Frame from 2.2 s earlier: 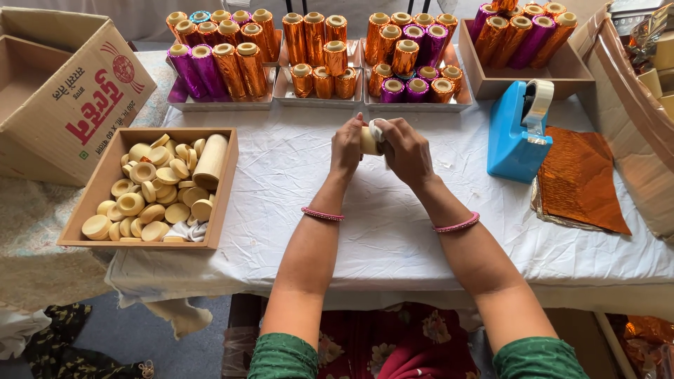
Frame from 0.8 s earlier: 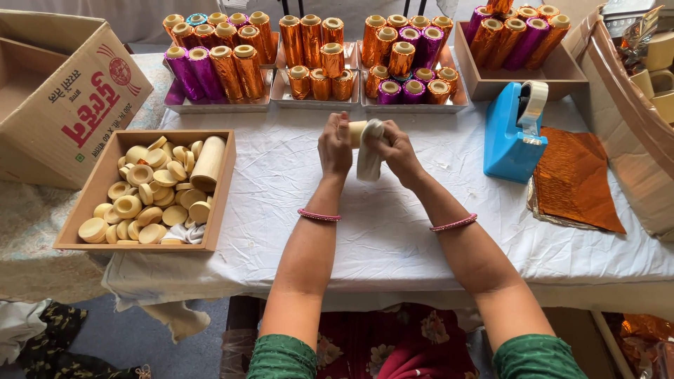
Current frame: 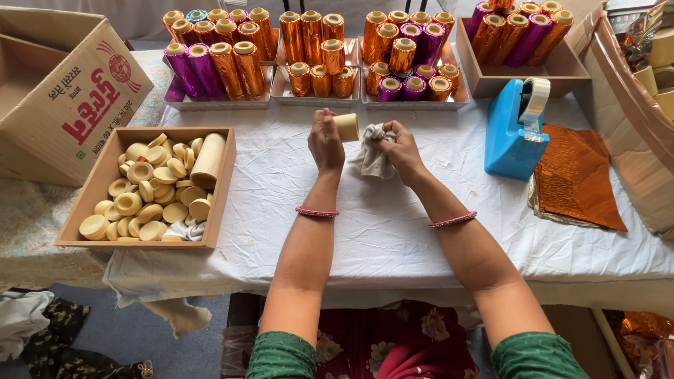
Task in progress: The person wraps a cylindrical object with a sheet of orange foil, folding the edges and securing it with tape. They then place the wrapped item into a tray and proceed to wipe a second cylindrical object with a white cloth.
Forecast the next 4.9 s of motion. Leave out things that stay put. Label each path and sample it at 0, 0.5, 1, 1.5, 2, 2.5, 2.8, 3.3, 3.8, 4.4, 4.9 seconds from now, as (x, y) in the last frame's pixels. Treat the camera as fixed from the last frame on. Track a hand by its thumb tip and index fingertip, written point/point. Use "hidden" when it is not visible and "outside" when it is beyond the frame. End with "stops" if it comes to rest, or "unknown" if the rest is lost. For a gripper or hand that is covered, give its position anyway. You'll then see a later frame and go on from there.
short pale wooden cylinder: (345, 127) (355, 139) (360, 142) (362, 147) (353, 141) (359, 147) (363, 141) (360, 148) (363, 150) (367, 144) (363, 136)
white wiping cloth: (374, 151) (371, 141) (370, 159) (378, 151) (367, 135) (373, 125) (371, 164) (371, 148) (369, 174) (374, 166) (376, 161)
left hand: (325, 112)/(337, 120) (333, 117)/(346, 129) (341, 117)/(352, 129) (349, 120)/(357, 133) (338, 115)/(349, 131) (346, 120)/(354, 132) (349, 116)/(355, 128) (352, 124)/(357, 137) (352, 129)/(356, 136) (359, 125)/(362, 134) (352, 117)/(355, 126)
right hand: (372, 141)/(375, 134) (372, 142)/(369, 136) (375, 143)/(367, 132) (377, 149)/(368, 132) (370, 149)/(360, 122) (371, 141)/(364, 128) (373, 143)/(367, 134) (373, 146)/(364, 135) (378, 151)/(370, 142) (383, 145)/(376, 133) (385, 142)/(389, 133)

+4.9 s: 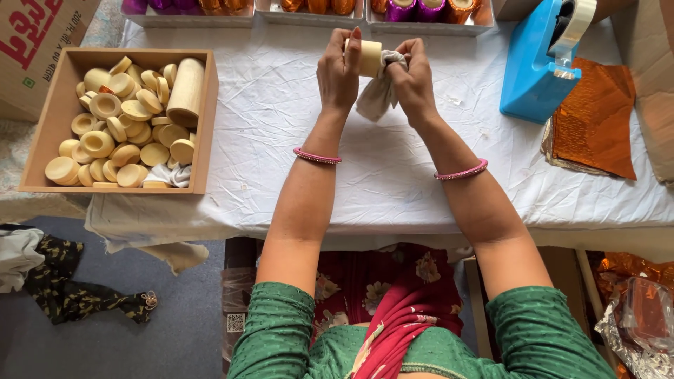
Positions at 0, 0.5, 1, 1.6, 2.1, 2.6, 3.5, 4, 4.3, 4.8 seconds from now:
short pale wooden cylinder: (366, 58) (362, 59) (373, 56) (380, 48) (393, 70) hidden hidden (375, 63) (368, 59) (359, 54)
white wiping cloth: (378, 91) (388, 39) (399, 30) (420, 17) (392, 43) (394, 35) (389, 70) (386, 78) (364, 32) (371, 51)
left hand: (354, 31)/(357, 44) (344, 29)/(356, 45) (361, 30)/(365, 41) (363, 27)/(365, 38) (383, 46)/(382, 41) (384, 32)/(388, 42) (383, 42)/(379, 47) (376, 37)/(374, 45) (337, 30)/(357, 35) (346, 25)/(361, 40)
right hand: (391, 67)/(397, 55) (382, 66)/(379, 44) (388, 50)/(395, 40) (412, 46)/(416, 36) (404, 41)/(394, 54) (383, 54)/(393, 33) (395, 45)/(384, 41) (392, 37)/(382, 43) (349, 72)/(352, 57) (353, 72)/(361, 48)

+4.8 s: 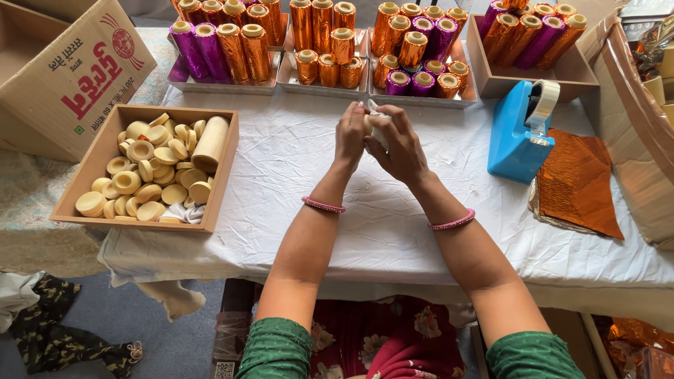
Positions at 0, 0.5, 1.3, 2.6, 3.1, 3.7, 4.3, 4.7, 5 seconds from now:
white wiping cloth: (377, 124) (385, 133) (391, 127) (398, 128) (398, 127) (369, 133) (385, 143) (384, 143) (381, 131)
left hand: (358, 104)/(369, 115) (367, 104)/(370, 120) (373, 115)/(375, 119) (382, 117)/(379, 118) (382, 118)/(378, 120) (347, 107)/(358, 111) (360, 105)/(364, 120) (370, 107)/(361, 109) (351, 100)/(353, 112)
right hand: (362, 140)/(369, 121) (380, 120)/(384, 115) (384, 120)/(386, 119) (396, 116)/(388, 122) (394, 117)/(389, 123) (372, 132)/(365, 111) (381, 132)/(375, 118) (387, 127)/(392, 118) (370, 132)/(372, 120)

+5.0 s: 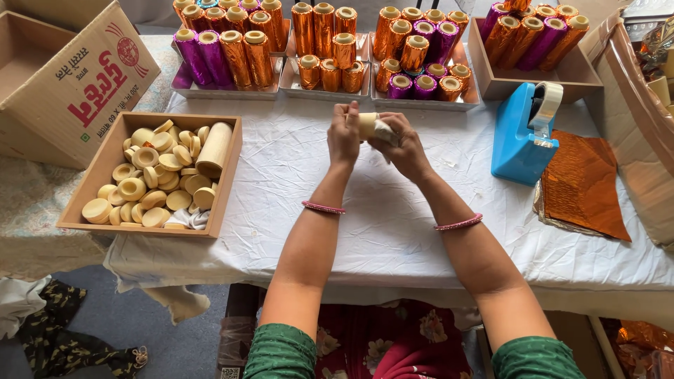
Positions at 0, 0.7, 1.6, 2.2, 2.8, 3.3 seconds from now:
short pale wooden cylinder: (366, 125) (365, 138) (370, 136) (380, 117) (368, 118) (382, 111)
white wiping cloth: (384, 133) (375, 134) (385, 138) (398, 124) (398, 122) (396, 131)
left hand: (354, 103)/(356, 114) (361, 112)/(371, 123) (358, 110)/(365, 124) (388, 127)/(373, 103) (385, 121)/(360, 101) (386, 120)/(369, 115)
right hand: (373, 134)/(375, 122) (378, 138)/(370, 127) (379, 137)/(373, 123) (401, 116)/(396, 108) (399, 119)/(389, 117) (408, 113)/(401, 115)

